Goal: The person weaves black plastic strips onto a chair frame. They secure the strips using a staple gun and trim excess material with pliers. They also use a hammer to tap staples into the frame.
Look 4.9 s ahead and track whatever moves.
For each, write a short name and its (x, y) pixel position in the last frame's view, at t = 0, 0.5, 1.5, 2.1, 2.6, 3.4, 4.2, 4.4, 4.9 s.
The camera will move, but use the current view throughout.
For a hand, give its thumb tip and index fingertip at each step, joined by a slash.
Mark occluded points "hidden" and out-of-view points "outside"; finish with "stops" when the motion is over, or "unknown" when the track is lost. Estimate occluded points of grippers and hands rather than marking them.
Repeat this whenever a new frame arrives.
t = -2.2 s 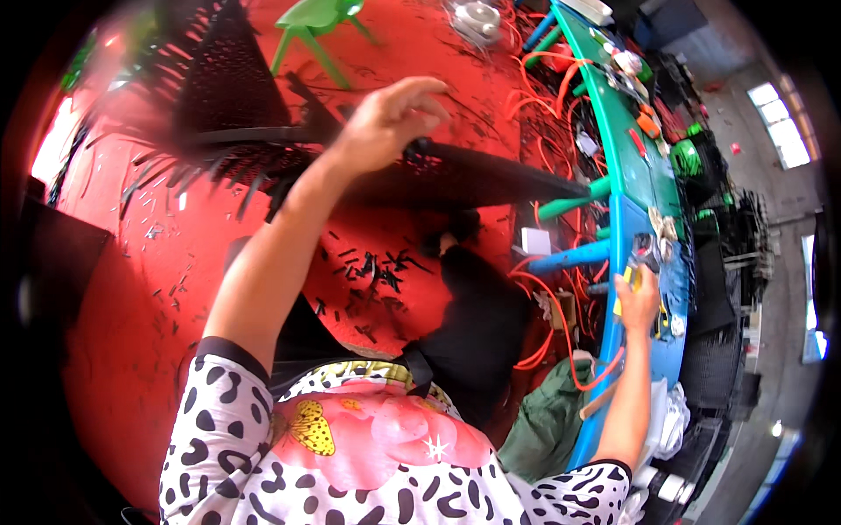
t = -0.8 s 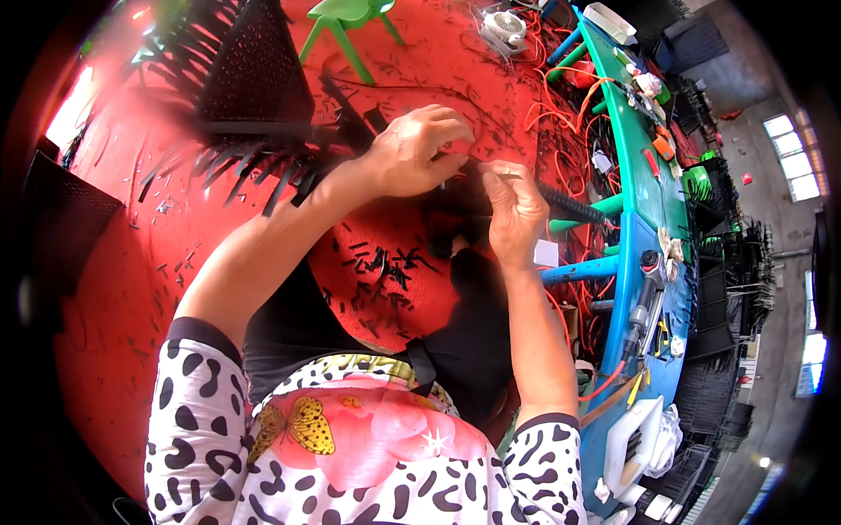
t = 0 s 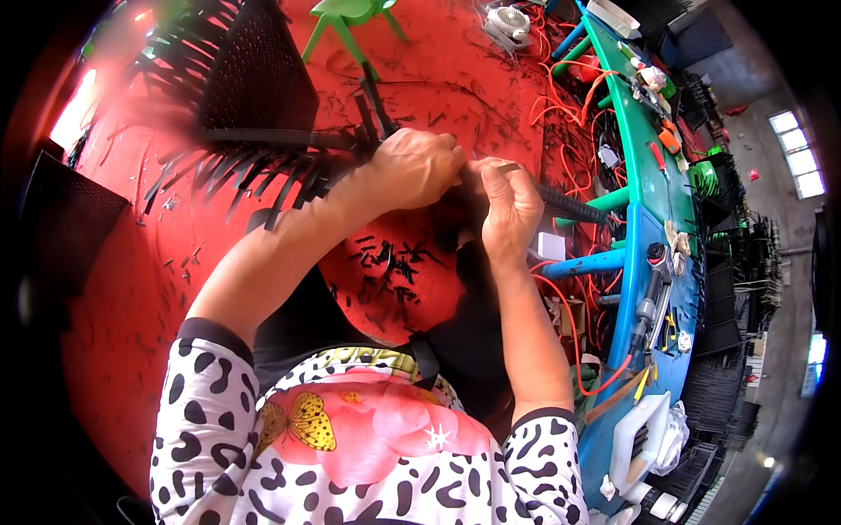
black woven chair frame: (335, 147) (331, 159) (339, 152) (349, 120) stops
left hand: (456, 177)/(445, 158) (451, 194)/(445, 167) (442, 175)/(467, 162) (452, 144)/(461, 126) (463, 149)/(447, 126) (466, 142)/(458, 125) (459, 138)/(466, 121) (446, 130)/(468, 120) (446, 132)/(469, 120)
right hand: (489, 161)/(482, 166) (493, 181)/(489, 208) (446, 128)/(461, 139) (479, 82)/(494, 100) (504, 96)/(506, 125) (443, 96)/(460, 101) (470, 116)/(456, 109) stops

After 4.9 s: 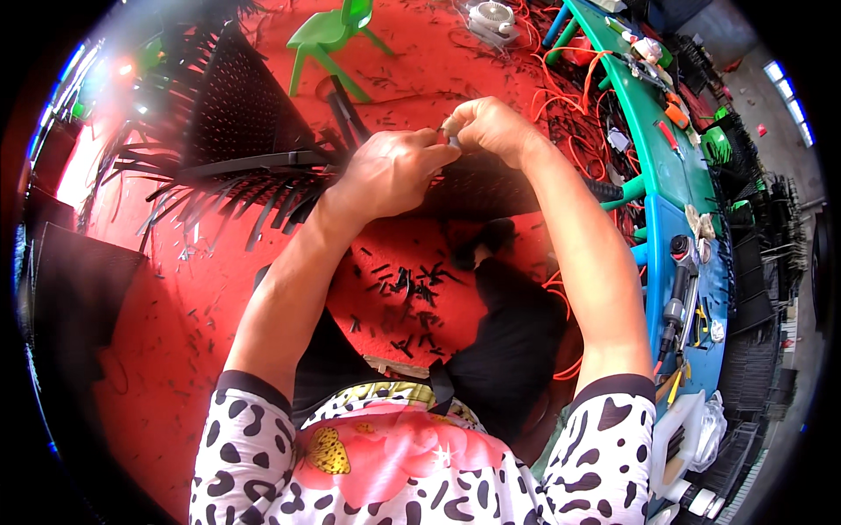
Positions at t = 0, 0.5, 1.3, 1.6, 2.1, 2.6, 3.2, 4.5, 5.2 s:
black woven chair frame: (328, 160) (324, 165) (326, 168) (323, 169) (326, 181) (324, 191) (321, 206) (327, 186) (328, 180)
left hand: (433, 163)/(455, 146) (432, 170)/(455, 154) (431, 164)/(448, 154) (425, 168)/(446, 152) (428, 187)/(445, 167) (429, 195)/(442, 177) (440, 211)/(440, 193) (450, 191)/(437, 170) (442, 182)/(436, 162)
right hand: (458, 140)/(443, 131) (460, 154)/(444, 151) (445, 166)/(422, 178) (434, 202)/(426, 210) (449, 231)/(449, 251) (441, 213)/(432, 222) (460, 213)/(468, 241) (457, 174)/(455, 164) (450, 169)/(448, 156)

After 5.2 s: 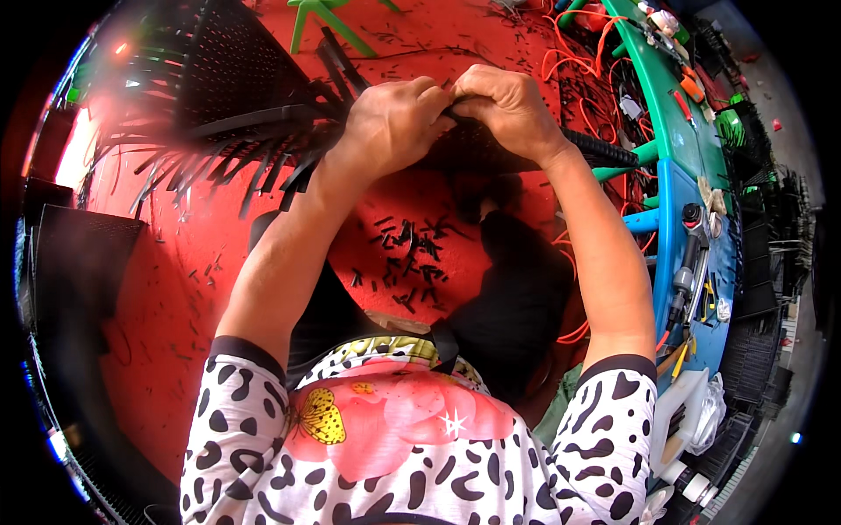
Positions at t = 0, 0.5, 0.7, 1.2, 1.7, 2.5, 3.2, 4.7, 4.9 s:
black woven chair frame: (326, 118) (328, 122) (330, 124) (308, 141) (307, 131) (316, 125) (315, 116) (318, 118) (326, 119)
left hand: (447, 120)/(442, 99) (449, 126)/(439, 106) (449, 128)/(445, 106) (457, 147)/(457, 132) (456, 135)/(451, 123) (452, 128)/(448, 116) (452, 116)/(450, 105) (458, 121)/(460, 103) (462, 126)/(460, 111)
right hand: (457, 107)/(454, 93) (451, 104)/(452, 97) (448, 103)/(457, 104) (461, 117)/(463, 124) (478, 99)/(487, 84) (469, 125)/(486, 110) (461, 112)/(486, 106) (461, 89)/(450, 75) (462, 94)/(456, 75)

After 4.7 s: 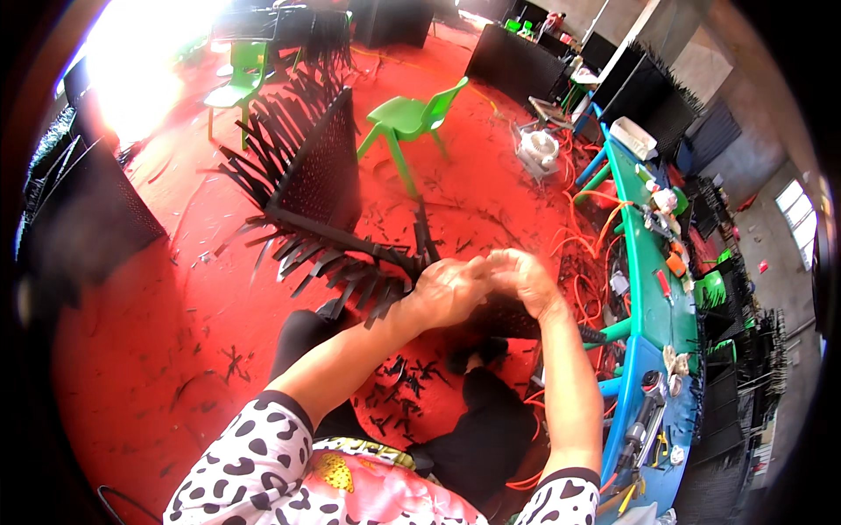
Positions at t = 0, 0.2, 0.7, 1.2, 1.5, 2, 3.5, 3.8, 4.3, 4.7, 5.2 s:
black woven chair frame: (381, 256) (386, 258) (383, 261) (377, 259) (391, 266) (478, 319) (385, 315) (377, 310) (372, 313) stops
gray pneumatic staple gun: (647, 413) (647, 413) (647, 413) (647, 413) (647, 413) (647, 413) (688, 396) (610, 404) (509, 414) (495, 416) (493, 415)
left hand: (481, 296)/(487, 284) (483, 301)/(485, 289) (480, 300)/(482, 290) (472, 287)/(476, 277) (475, 293)/(480, 282) (463, 292)/(477, 284) (479, 338)/(482, 327) (470, 337)/(480, 326) (459, 352)/(467, 342) (460, 351)/(461, 346) (455, 355)/(460, 348)
right hand: (490, 271)/(485, 256) (489, 274)/(489, 258) (488, 274)/(488, 258) (509, 271)/(523, 256) (509, 313)/(528, 293) (568, 344)/(589, 331) (667, 406)/(672, 401) (579, 442)/(580, 437) (479, 457)/(487, 452) (465, 456)/(471, 457) (463, 456)/(469, 455)

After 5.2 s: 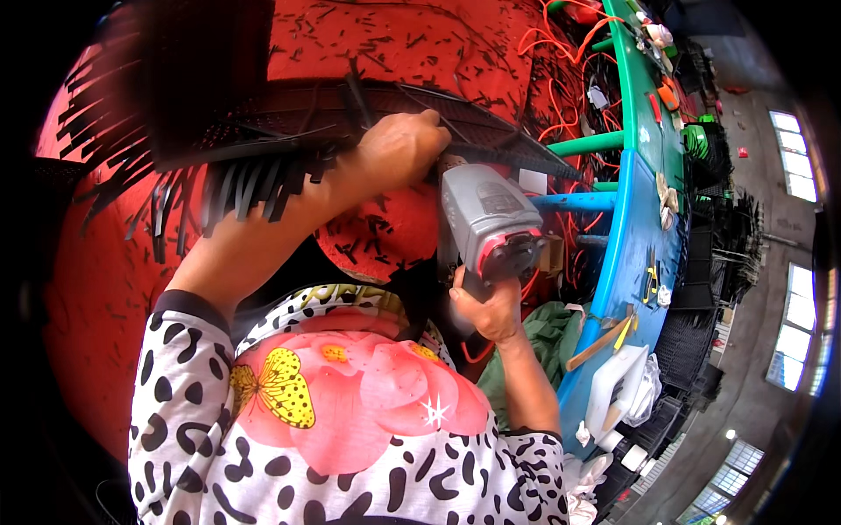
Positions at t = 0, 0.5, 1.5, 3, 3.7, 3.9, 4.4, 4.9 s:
black woven chair frame: (305, 125) (304, 123) (353, 122) (270, 36) (286, 36) (283, 36) (285, 37) (297, 36)
gray pneumatic staple gun: (486, 230) (486, 229) (643, 229) (647, 237) stops
yellow-handled pliers: (627, 327) (627, 327) (627, 327) hidden (493, 86) (479, 78) (472, 73) (588, 147)
left hand: (425, 152)/(430, 144) (441, 153)/(433, 142) (364, 173)/(381, 153) (388, 74)/(415, 41) (411, 41)/(453, 13) (410, 42)/(455, 12) (417, 42)/(460, 15) (420, 36)/(433, 28)
right hand: (455, 286)/(461, 284) (451, 281)/(458, 278) (622, 241)/(647, 231) (647, 297)/(657, 294) (472, 106)/(515, 83) (466, 103)/(504, 77) (468, 96)/(495, 67) (557, 155)/(588, 146)

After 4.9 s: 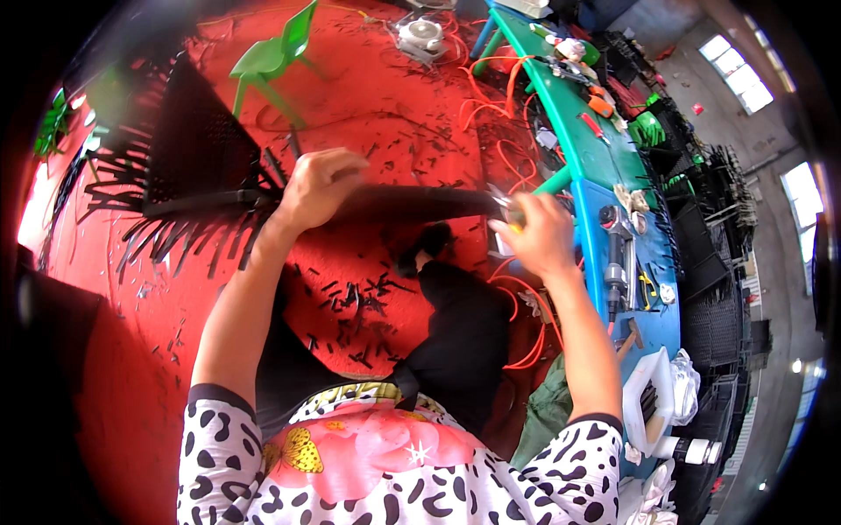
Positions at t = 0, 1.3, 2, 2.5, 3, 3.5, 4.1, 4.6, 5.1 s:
black woven chair frame: (267, 199) (265, 217) (277, 265) (269, 270) (263, 269) (263, 270) (263, 273) (259, 269) (267, 264)
yellow-handled pliers: (509, 210) (623, 325) (623, 325) (623, 325) hidden hidden hidden hidden hidden
left hand: (353, 175)/(360, 164) (353, 200)/(357, 188) (406, 345)/(413, 333) (408, 367)/(415, 355) (413, 363)/(419, 353) (415, 362)/(420, 355) (423, 358)/(424, 352) (316, 349)/(319, 332) (166, 301)/(142, 262)
right hand: (497, 223)/(520, 203) (446, 241)/(457, 208) (429, 285)/(430, 258) (416, 298)/(412, 264) (398, 303)/(392, 270) (392, 300)/(389, 270) (390, 294)/(383, 270) (379, 298)/(374, 269) (382, 284)/(376, 261)

